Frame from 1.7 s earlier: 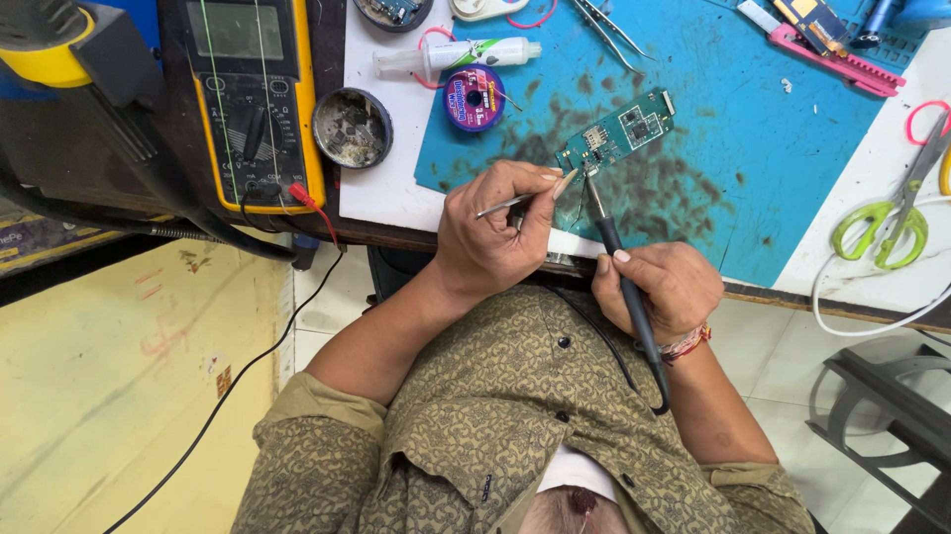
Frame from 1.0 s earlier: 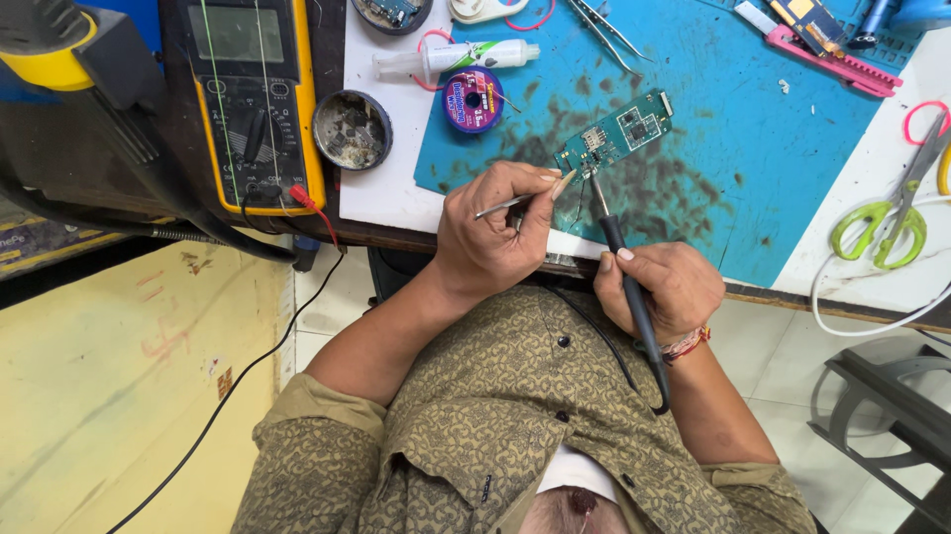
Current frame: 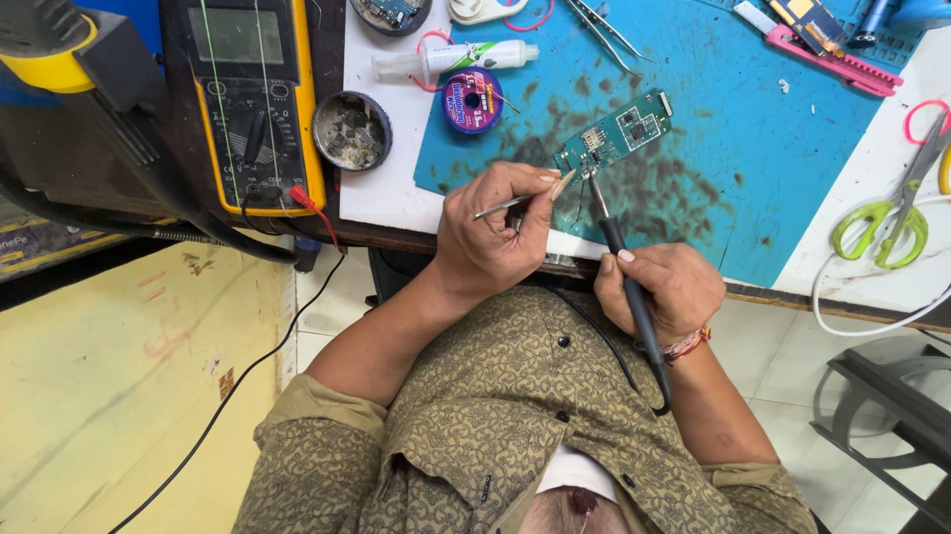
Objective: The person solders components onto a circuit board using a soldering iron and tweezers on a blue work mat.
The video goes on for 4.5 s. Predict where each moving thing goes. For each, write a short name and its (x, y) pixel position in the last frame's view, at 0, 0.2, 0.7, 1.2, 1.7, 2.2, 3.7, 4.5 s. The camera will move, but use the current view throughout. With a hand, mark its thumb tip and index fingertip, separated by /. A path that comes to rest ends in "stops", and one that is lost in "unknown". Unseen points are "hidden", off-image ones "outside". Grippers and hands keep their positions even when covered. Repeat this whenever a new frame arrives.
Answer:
right hand: (609, 250)/(628, 260) (605, 254)/(623, 262) (610, 250)/(630, 260) (614, 251)/(633, 263) (614, 251)/(632, 260) (613, 250)/(632, 260) (628, 256)/(646, 266) (617, 252)/(635, 263)

